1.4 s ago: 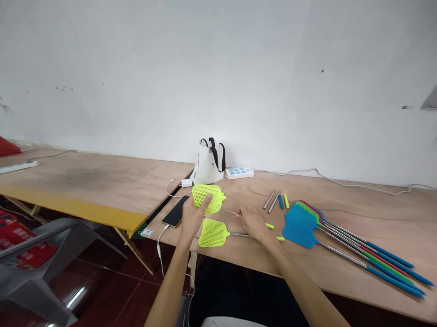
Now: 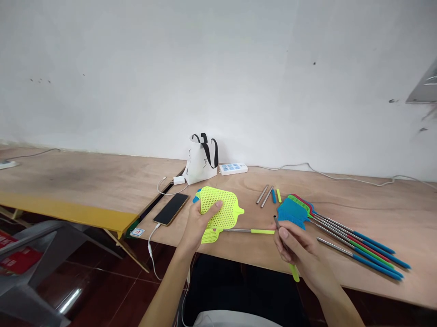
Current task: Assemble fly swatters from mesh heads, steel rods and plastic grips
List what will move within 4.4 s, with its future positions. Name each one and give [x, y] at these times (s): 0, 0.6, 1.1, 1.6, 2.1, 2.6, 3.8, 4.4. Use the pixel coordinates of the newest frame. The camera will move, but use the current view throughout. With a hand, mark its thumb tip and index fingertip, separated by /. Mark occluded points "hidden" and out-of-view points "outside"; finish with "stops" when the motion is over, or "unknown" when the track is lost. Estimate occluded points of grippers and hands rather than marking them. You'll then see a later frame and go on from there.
yellow mesh swatter head: [221, 208] [233, 220] [238, 219] [240, 219] [220, 207] [212, 208] [212, 219] [212, 219]
telescopic steel rod with yellow grip: [286, 247] [289, 247] [298, 240] [295, 240] [268, 224] [254, 217] [248, 220] [248, 219]
left hand: [223, 201]/[221, 200] [235, 213]/[233, 210] [244, 215]/[240, 214] [245, 215]/[241, 214] [223, 202]/[221, 201] [214, 203]/[207, 193] [212, 209]/[212, 210] [213, 209]/[214, 211]
right hand: [280, 231]/[270, 232] [267, 237]/[257, 233] [273, 231]/[261, 234] [271, 231]/[259, 235] [268, 225]/[264, 222] [271, 220]/[268, 219] [269, 222]/[264, 219] [268, 229]/[267, 217]

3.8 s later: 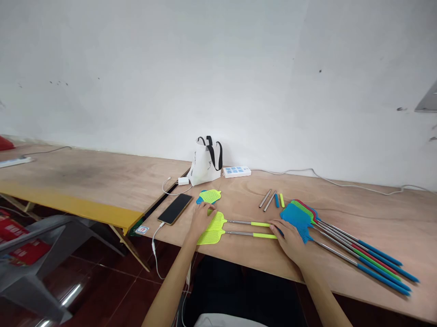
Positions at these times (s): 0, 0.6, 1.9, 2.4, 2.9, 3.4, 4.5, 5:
right hand: [272, 227]/[267, 223] [271, 233]/[270, 221] [275, 228]/[273, 230] [281, 231]/[272, 230] stops

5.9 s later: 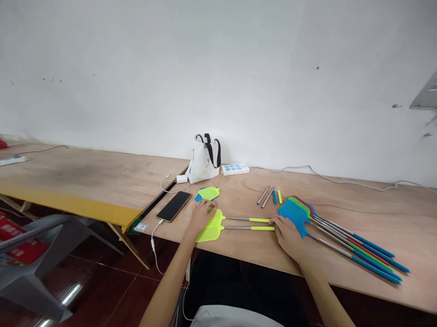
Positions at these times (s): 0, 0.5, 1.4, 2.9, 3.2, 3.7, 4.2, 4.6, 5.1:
right hand: [278, 226]/[269, 226] [277, 226]/[269, 226] [278, 226]/[268, 225] [278, 227]/[268, 226] [278, 226]/[269, 226] [278, 227]/[269, 226] [278, 226]/[269, 226] [279, 227]/[268, 225] [258, 223]/[255, 223]

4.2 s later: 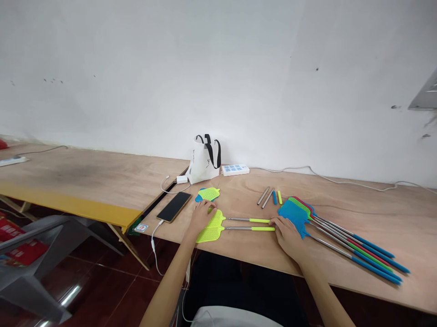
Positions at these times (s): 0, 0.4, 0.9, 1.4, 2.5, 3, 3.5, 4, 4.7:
yellow mesh swatter head: [214, 218] [214, 218] [215, 218] [216, 216] [225, 189] [223, 191] [178, 179] [143, 180] [131, 183]
telescopic steel rod with yellow grip: [249, 220] [249, 220] [250, 220] [254, 220] [260, 226] [258, 235] [245, 222] [238, 212] [241, 214]
left hand: [215, 209]/[216, 210] [215, 209]/[216, 210] [216, 208]/[217, 211] [212, 199]/[213, 201] [247, 212]/[255, 213] [244, 209]/[254, 221] [204, 190]/[213, 201] [173, 186]/[183, 198] [166, 187]/[178, 200]
right hand: [278, 227]/[269, 227] [279, 228]/[268, 226] [258, 223]/[255, 224] [255, 218]/[255, 220] [259, 225]/[256, 235] [251, 230]/[255, 246] [261, 232]/[268, 248] [281, 228]/[282, 237] [293, 229]/[296, 239]

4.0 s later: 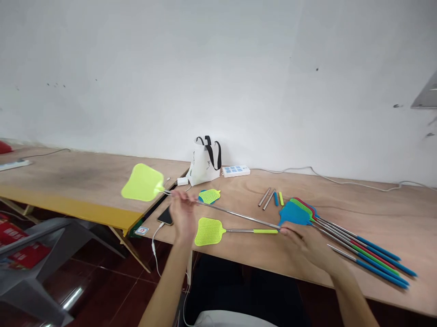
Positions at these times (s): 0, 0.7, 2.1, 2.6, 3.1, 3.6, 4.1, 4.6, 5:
yellow mesh swatter head: [143, 183] [131, 186] [202, 202] [210, 212] [215, 212] [155, 192] [128, 189] [134, 190] [132, 192]
telescopic steel rod with yellow grip: [239, 214] [242, 217] [262, 225] [263, 230] [267, 236] [256, 213] [259, 212] stops
left hand: [173, 189]/[183, 201] [166, 190]/[179, 202] [231, 208]/[242, 215] [241, 216]/[256, 221] [246, 219]/[259, 230] [177, 190]/[187, 201] [151, 185]/[165, 198] [154, 187]/[166, 197] [163, 191]/[175, 201]
right hand: [283, 230]/[284, 240] [295, 232]/[298, 242] [266, 229]/[262, 229] [263, 231]/[258, 230] [259, 233]/[256, 237] [296, 225]/[292, 225] unknown

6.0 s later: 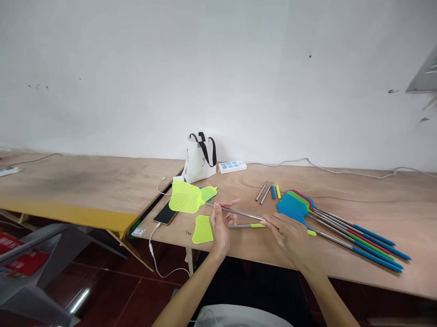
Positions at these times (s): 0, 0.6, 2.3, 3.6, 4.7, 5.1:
yellow mesh swatter head: [186, 197] [211, 203] [149, 199] [218, 208] [171, 202] [220, 209]
telescopic steel rod with yellow grip: [258, 218] [263, 226] [266, 210] [268, 232] [259, 212] [266, 227]
left hand: [220, 204]/[231, 208] [245, 214]/[259, 213] [170, 195]/[183, 207] [251, 219]/[261, 221] [198, 203]/[210, 211] [248, 217]/[261, 216]
right hand: [266, 221]/[261, 222] [255, 224]/[250, 225] [323, 224]/[304, 219] [256, 229]/[252, 229] [287, 218]/[283, 212] [256, 226]/[251, 226]

